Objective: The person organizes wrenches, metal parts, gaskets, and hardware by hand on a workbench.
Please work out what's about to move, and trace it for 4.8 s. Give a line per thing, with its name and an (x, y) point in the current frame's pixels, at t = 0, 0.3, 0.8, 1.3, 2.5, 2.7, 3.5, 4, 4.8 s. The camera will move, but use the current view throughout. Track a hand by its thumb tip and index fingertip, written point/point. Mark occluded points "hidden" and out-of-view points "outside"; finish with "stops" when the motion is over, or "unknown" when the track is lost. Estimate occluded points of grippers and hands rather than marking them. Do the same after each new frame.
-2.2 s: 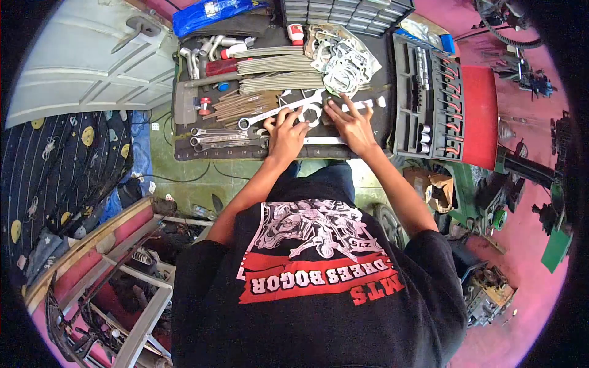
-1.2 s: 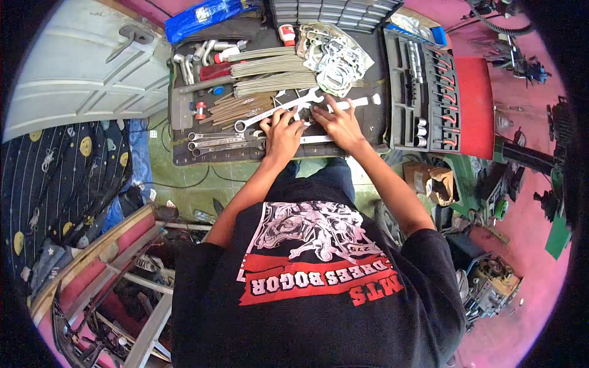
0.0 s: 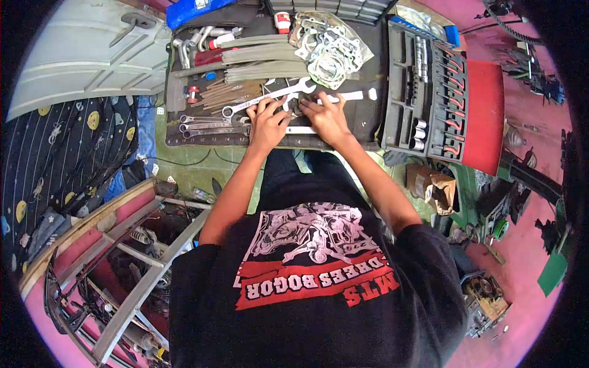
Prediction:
small dirty brown rag: (299, 105) (315, 100) (309, 107) (308, 99) (300, 101) (323, 100) (302, 107) (299, 106) (322, 101)
right hand: (313, 116)/(301, 106) (324, 110)/(315, 100) (320, 115)/(309, 106) (313, 109)/(309, 107) (305, 107)/(303, 104) (333, 110)/(324, 99) (312, 114)/(305, 107) (306, 112)/(302, 107) (328, 111)/(320, 98)

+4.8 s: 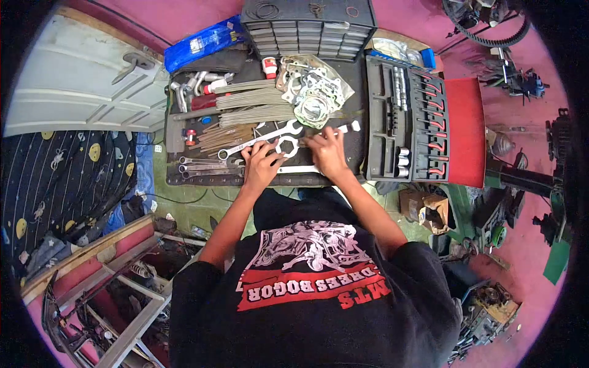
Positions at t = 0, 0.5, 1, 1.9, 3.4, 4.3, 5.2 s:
small dirty brown rag: (308, 141) (348, 128) (328, 134) (352, 123) (313, 138) (281, 144) (284, 151)
left hand: (284, 161)/(282, 155) (284, 161)/(282, 155) (283, 161)/(282, 156) (308, 143)/(307, 134) (284, 160)/(283, 154) (282, 159)/(280, 156) (282, 161)/(277, 153)
right hand: (315, 150)/(306, 139) (354, 138)/(347, 123) (337, 143)/(328, 132) (353, 125)/(354, 120) (323, 146)/(315, 137) (287, 145)/(283, 141) (294, 158)/(284, 155)

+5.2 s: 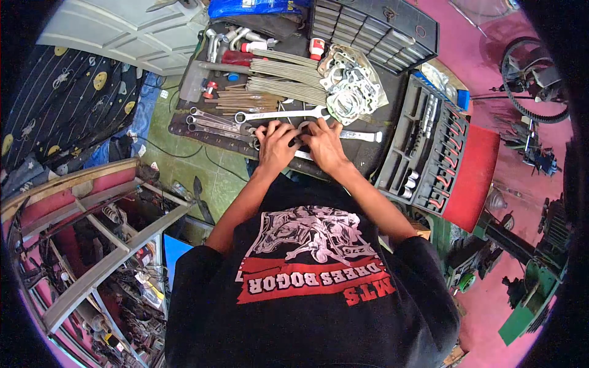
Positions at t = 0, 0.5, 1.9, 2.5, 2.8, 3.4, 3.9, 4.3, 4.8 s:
small dirty brown rag: (305, 134) (314, 140) (344, 136) (347, 132) (340, 131) (329, 128) (370, 134) (371, 140) (386, 129)
left hand: (298, 144)/(296, 134) (300, 146)/(300, 133) (311, 145)/(316, 128) (311, 144)/(321, 131) (310, 144)/(319, 130) (310, 144)/(317, 133) (311, 144)/(318, 132) (308, 146)/(306, 137) (303, 136)/(300, 126)
right hand: (312, 145)/(303, 139) (323, 152)/(316, 147) (355, 148)/(346, 137) (354, 145)/(346, 133) (348, 142)/(341, 133) (334, 140)/(327, 129) (375, 144)/(373, 135) (361, 151)/(363, 134) (320, 134)/(317, 129)

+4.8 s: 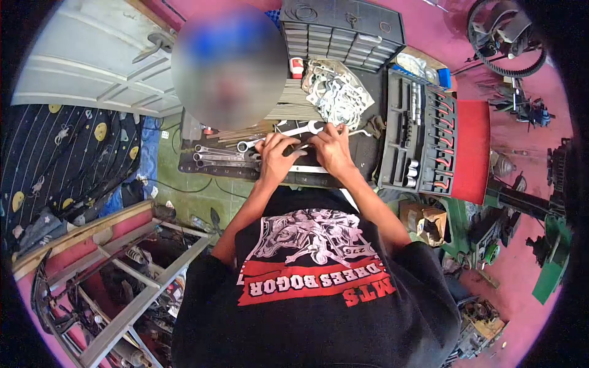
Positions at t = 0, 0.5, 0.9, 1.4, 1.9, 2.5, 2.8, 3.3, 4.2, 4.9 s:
flat steel spanner with large ring head: (331, 139) (311, 96) outside hidden hidden hidden hidden hidden hidden hidden
left hand: (302, 152)/(297, 144) (284, 100)/(277, 93) outside unknown
right hand: (317, 147)/(313, 143) (317, 98)/(305, 90) outside unknown

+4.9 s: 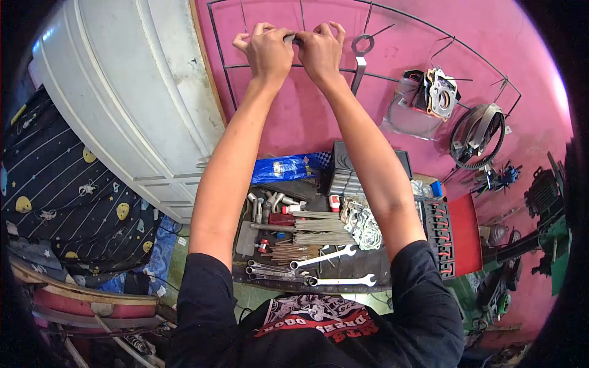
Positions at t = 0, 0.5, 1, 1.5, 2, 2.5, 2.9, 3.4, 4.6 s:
small dirty brown rag: (391, 242) (391, 242) (391, 242) (391, 242) (391, 242) (391, 242) (396, 239) (375, 263) (323, 274)
large silver combination wrench: (341, 282) (341, 282) (341, 282) (340, 282) (341, 280) (351, 270) stops
left hand: (288, 34)/(292, 33) (288, 44)/(284, 36) (326, 222)/(326, 219) (309, 288)/(310, 284) (308, 283)/(313, 282) (319, 275)/(322, 274) (318, 276)/(321, 275) (321, 277)/(322, 274) (316, 278)/(318, 275)
right hand: (304, 44)/(294, 38) (304, 49)/(303, 43) (339, 209)/(335, 205) (367, 284)/(362, 279) (366, 283)/(368, 278) (379, 260)/(380, 253) (395, 239)/(399, 233) (374, 269)/(377, 260) (331, 281)/(324, 271)

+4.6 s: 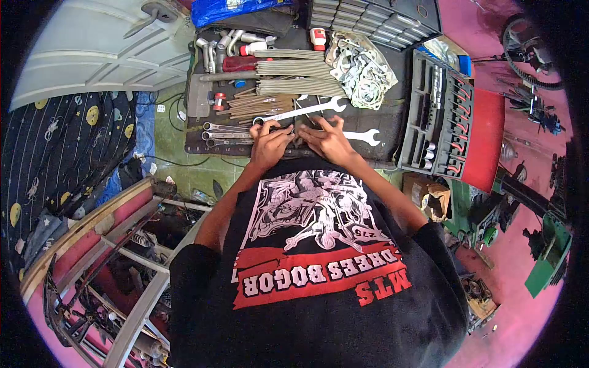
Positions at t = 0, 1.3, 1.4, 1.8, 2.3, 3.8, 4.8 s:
small dirty brown rag: (301, 134) (298, 132) (299, 132) (304, 133) (330, 139) (375, 134) (376, 150)
large silver combination wrench: (335, 135) (339, 137) (339, 137) (341, 137) (341, 136) (343, 136) (340, 146)
left hand: (290, 140)/(292, 137) (290, 143)/(290, 140) (291, 143)/(291, 141) (293, 142)/(295, 138) (296, 142)/(297, 137) (300, 139)/(302, 126) (300, 142)/(297, 139)
right hand: (309, 145)/(300, 132) (306, 143)/(295, 130) (307, 143)/(297, 130) (312, 144)/(303, 131) (336, 150)/(331, 137) (382, 142)/(379, 130) (382, 156)/(379, 147)

